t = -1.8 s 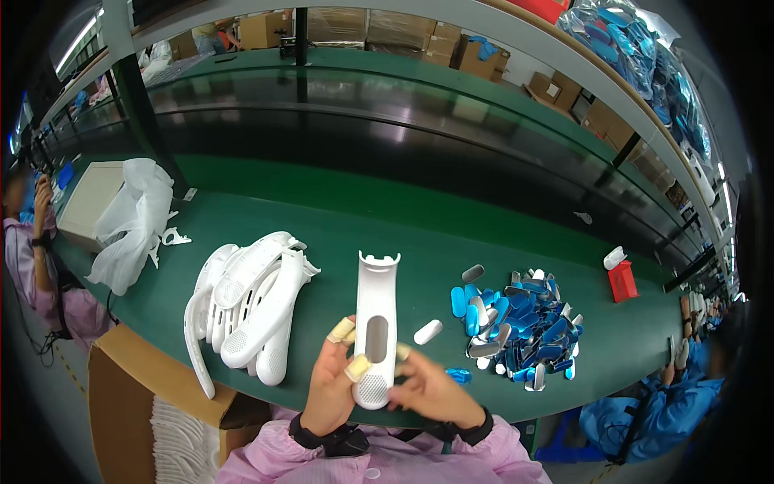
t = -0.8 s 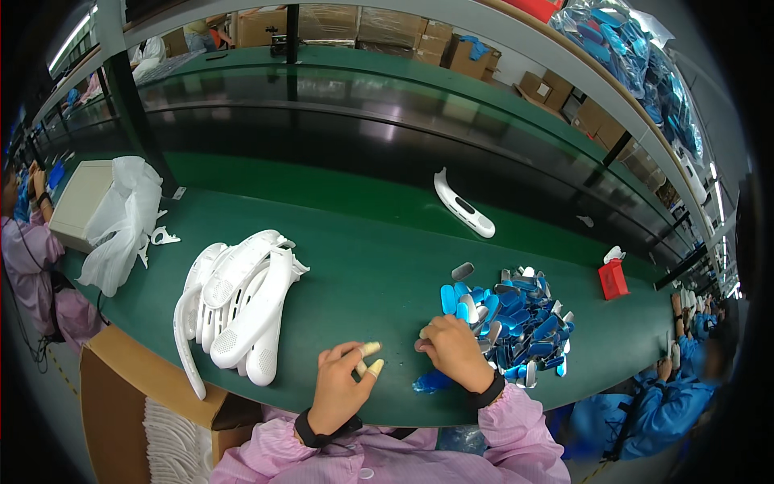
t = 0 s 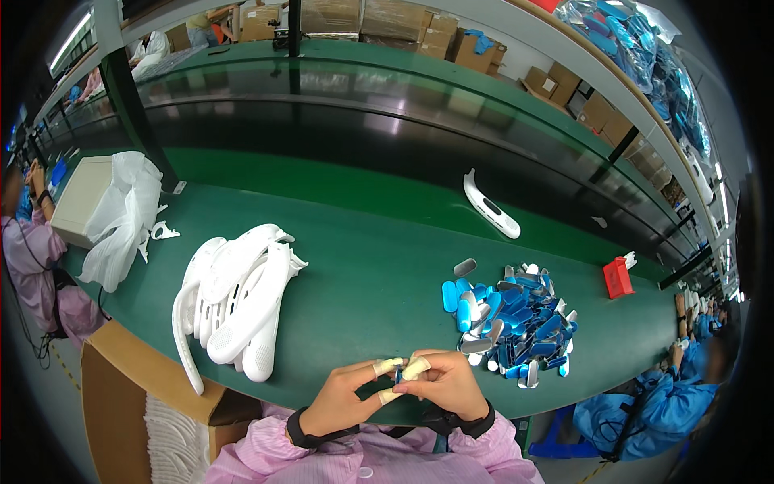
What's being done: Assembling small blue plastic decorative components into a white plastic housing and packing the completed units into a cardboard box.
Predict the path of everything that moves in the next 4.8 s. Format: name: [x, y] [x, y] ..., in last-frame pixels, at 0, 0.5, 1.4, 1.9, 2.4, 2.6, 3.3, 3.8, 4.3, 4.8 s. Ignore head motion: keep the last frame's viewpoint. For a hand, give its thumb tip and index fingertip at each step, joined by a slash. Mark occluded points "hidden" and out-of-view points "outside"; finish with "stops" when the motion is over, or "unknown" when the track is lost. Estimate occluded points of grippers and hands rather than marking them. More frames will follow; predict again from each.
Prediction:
white curved plastic housing: [253, 304] [253, 304] [253, 304] [253, 304] [253, 304] [253, 304] [250, 298] [346, 353] [382, 370] [383, 362]
white curved plastic housing: [264, 334] [264, 334] [264, 334] [264, 334] [264, 334] [264, 334] [276, 290] [366, 326] stops
gray oval insert with blue film: [398, 374] [379, 367] [393, 364] [402, 371] [402, 364] [411, 359] [420, 348] [399, 376] [391, 384] [386, 378]
left hand: [396, 392]/[399, 365] [380, 371]/[387, 355] [383, 375]/[386, 363] [384, 373]/[386, 366] [372, 371]/[372, 365] [366, 357]/[366, 338] [257, 327]/[240, 297] [347, 361]/[368, 334] [374, 370]/[384, 357] [388, 394]/[384, 346]
right hand: [398, 389]/[399, 383] [442, 354]/[451, 352] [399, 371]/[402, 363] [425, 381]/[435, 351] [419, 355]/[410, 356] [425, 351]/[417, 353] [430, 349]/[454, 301] [415, 370]/[415, 327] [402, 383]/[398, 353] [391, 385]/[396, 350]

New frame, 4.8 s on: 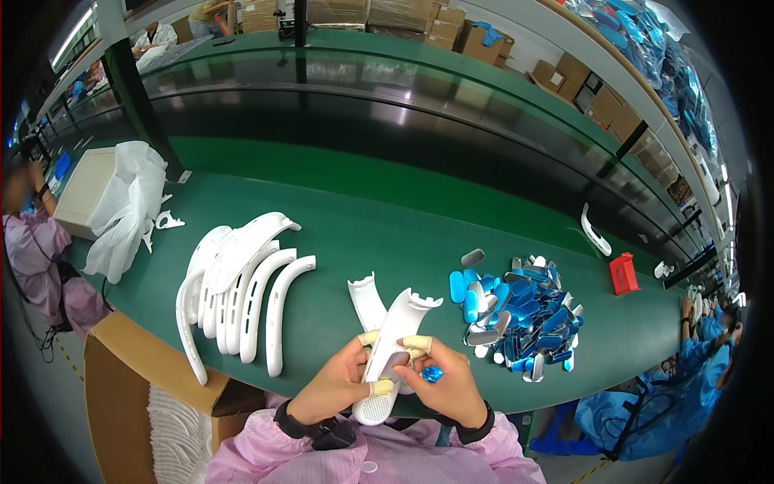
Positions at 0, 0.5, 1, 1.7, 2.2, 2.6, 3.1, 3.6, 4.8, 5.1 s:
white curved plastic housing: [389, 353] [407, 355] [446, 236] [557, 187] stops
white curved plastic housing: [369, 311] [369, 311] [381, 327] [340, 311] [340, 311] [340, 311] [340, 311] [340, 311] [340, 311] [372, 315]
gray oval insert with blue film: [393, 369] [398, 374] [448, 236] [555, 188] stops
gray oval insert with blue film: hidden hidden hidden [419, 358] [403, 352] [405, 351] [409, 354] [406, 364] [418, 352] [403, 352]
left hand: [394, 386]/[390, 337] [397, 392]/[395, 343] [426, 389]/[435, 355] [409, 378]/[415, 357] [405, 370]/[400, 333] [406, 366]/[399, 335] [404, 365]/[408, 345] [400, 364]/[398, 350] [357, 306]/[324, 262] [385, 312]/[367, 263]
right hand: [396, 376]/[402, 341] [407, 367]/[419, 314] [462, 272]/[473, 246] [426, 351]/[426, 337] [414, 363]/[414, 356] [415, 363]/[418, 356] [428, 353]/[435, 350] [422, 386]/[430, 358] [427, 343]/[426, 313] [410, 343]/[407, 324]

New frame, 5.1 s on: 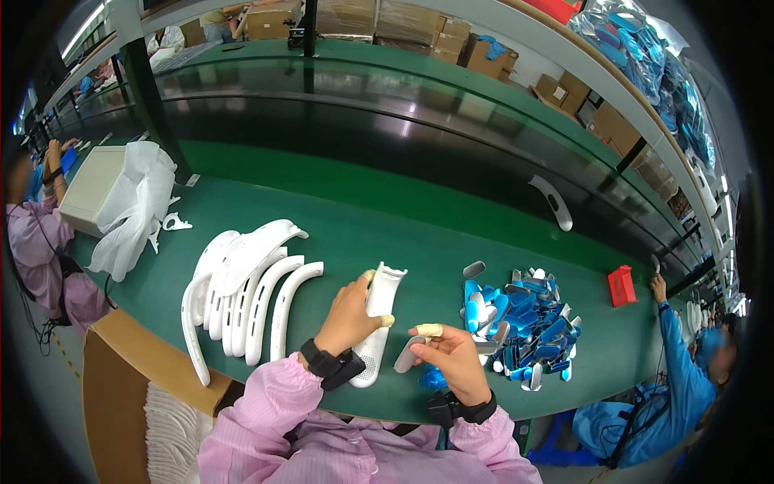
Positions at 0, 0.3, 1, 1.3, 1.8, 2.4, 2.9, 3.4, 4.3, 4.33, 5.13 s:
white curved plastic housing: [377, 321] [385, 338] [389, 356] [392, 356] [460, 215] [552, 213] stops
white curved plastic housing: [250, 253] [250, 253] [250, 253] [250, 253] [254, 248] [348, 308] [342, 305] stops
gray oval insert with blue film: [409, 355] [399, 351] [387, 374] [398, 369] [460, 216] [554, 213] stops
gray oval insert with blue film: hidden hidden hidden hidden hidden [475, 310] [441, 325] [415, 356] [399, 350] [399, 351] [397, 359]
left hand: [388, 319]/[372, 271] [390, 312]/[392, 282] [389, 334]/[400, 306] [382, 331]/[386, 298] [254, 281]/[243, 251] [323, 358]/[316, 335] [387, 375]/[375, 327] [396, 376]/[406, 356] [385, 364]/[388, 351] [385, 365]/[388, 353] [377, 364]/[376, 367]
right hand: [413, 349]/[410, 331] [402, 348]/[396, 330] [388, 359]/[397, 328] [391, 365]/[387, 337] [466, 239]/[465, 228] [465, 320]/[481, 299] [448, 335]/[449, 332] [391, 373]/[406, 364] [445, 373]/[455, 370] [442, 380]/[451, 373] [416, 358]/[412, 347]

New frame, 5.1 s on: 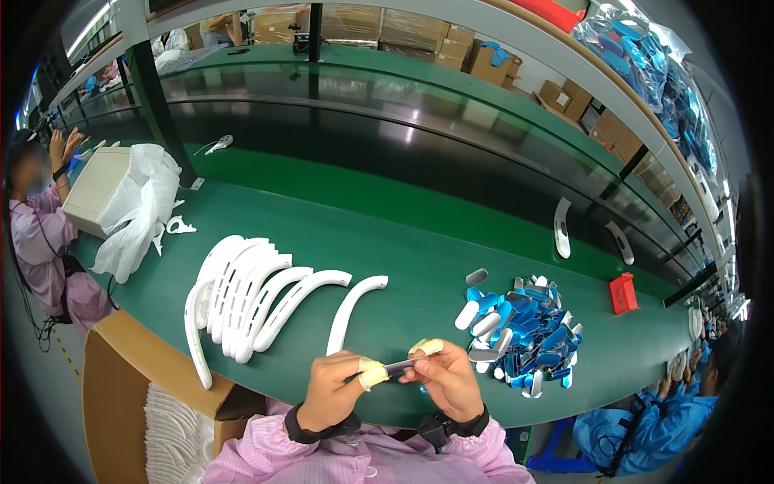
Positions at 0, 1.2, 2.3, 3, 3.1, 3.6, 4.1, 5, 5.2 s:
white curved plastic housing: [345, 310] [395, 345] [369, 286] [477, 183] stops
white curved plastic housing: [191, 329] [191, 329] [191, 329] [164, 253] [173, 245] [241, 335] [237, 327] stops
gray oval insert with blue film: [400, 365] [398, 363] [372, 286] [475, 184] stops
gray oval insert with blue film: hidden hidden hidden [475, 294] [473, 299] [458, 305] [400, 361] [404, 368] [405, 372]
left hand: [380, 370]/[378, 373] [381, 392]/[370, 322] [328, 331]/[305, 290] [163, 268]/[160, 246] [164, 259]/[164, 245] [224, 291]/[224, 276] [405, 375]/[399, 341] [397, 380]/[409, 366] [399, 384]/[409, 370]
right hand: [419, 364]/[415, 353] [402, 353]/[397, 337] [398, 337]/[390, 315] [480, 300]/[476, 288] [477, 313]/[468, 300] [468, 319]/[470, 312] [404, 370]/[413, 366] [451, 386]/[451, 376] [441, 398]/[446, 368]

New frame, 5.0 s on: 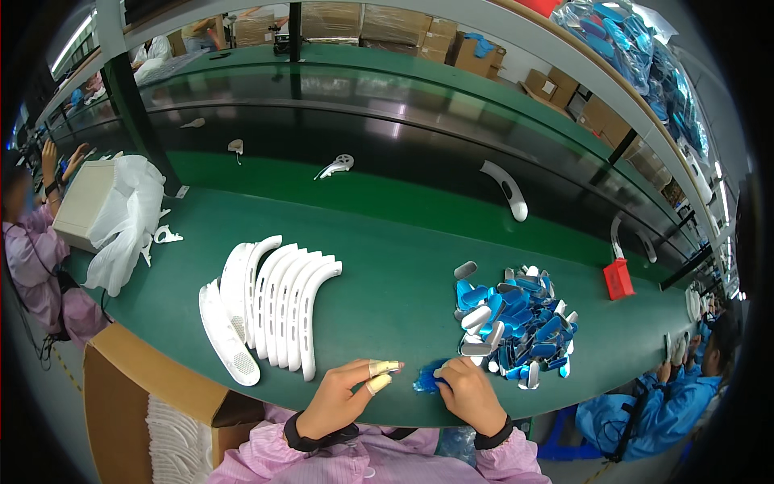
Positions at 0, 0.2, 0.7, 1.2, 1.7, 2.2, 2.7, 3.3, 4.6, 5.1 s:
white curved plastic housing: [307, 311] [307, 311] [307, 311] [307, 311] [307, 311] [353, 314] [373, 348] [373, 356] [382, 358] [385, 294]
gray oval insert with blue film: [394, 367] [396, 370] [392, 375] [397, 355] [411, 358] [418, 345] [389, 360] [382, 366] [384, 368] [425, 288]
left hand: [388, 379]/[399, 364] [390, 383]/[399, 368] [369, 374]/[377, 369] [394, 380]/[392, 371] [345, 349]/[345, 336] [333, 355]/[337, 308] [362, 385]/[358, 321] [373, 394]/[363, 322] [381, 391]/[372, 332] [311, 346]/[290, 301]
right hand: [445, 382]/[444, 372] [434, 395]/[437, 365] [401, 377]/[389, 357] [406, 356]/[406, 323] [421, 358]/[407, 333] [429, 345]/[420, 318] [399, 360]/[395, 329] [381, 377]/[379, 349] [386, 352]/[396, 313] [414, 333]/[407, 314]

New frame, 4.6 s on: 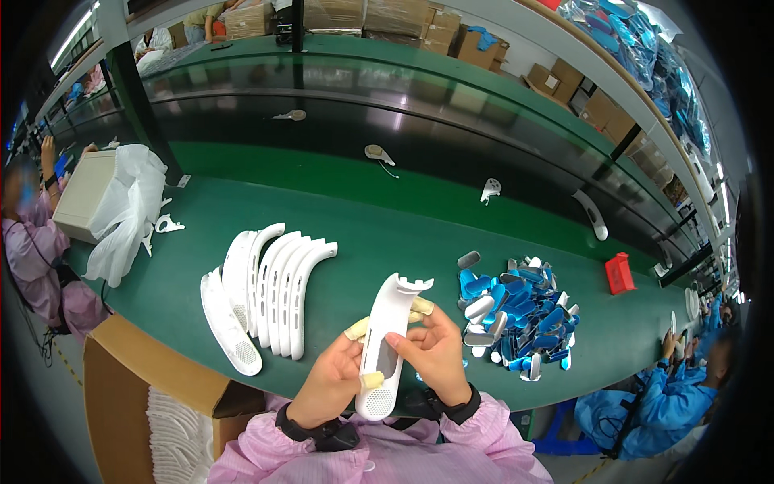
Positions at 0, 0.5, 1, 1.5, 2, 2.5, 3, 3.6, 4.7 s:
white curved plastic housing: [226, 323] [226, 323] [237, 304] [226, 307] [233, 314] stops
white curved plastic housing: [387, 345] [389, 280] [463, 192] stops
gray oval insert with blue film: [387, 357] [430, 276] [467, 192] stops
gray oval insert with blue film: [468, 259] [468, 259] [465, 257] [480, 255] [401, 340] [400, 364] [394, 361] [401, 349] [424, 359]
left hand: [384, 380]/[375, 320] [313, 335]/[293, 289] [241, 309]/[225, 281] [218, 310]/[211, 280] [402, 365]/[395, 321] [398, 380]/[405, 352] [387, 364]/[400, 349] [381, 358]/[381, 349] [400, 371]/[401, 364]
right hand: [390, 340]/[399, 301] [417, 322]/[410, 304] [469, 267]/[461, 258] [480, 262]/[478, 257] [407, 349]/[414, 343] [406, 367]/[409, 362] [429, 379]/[433, 365] [416, 356]/[415, 348] [437, 349]/[431, 350]

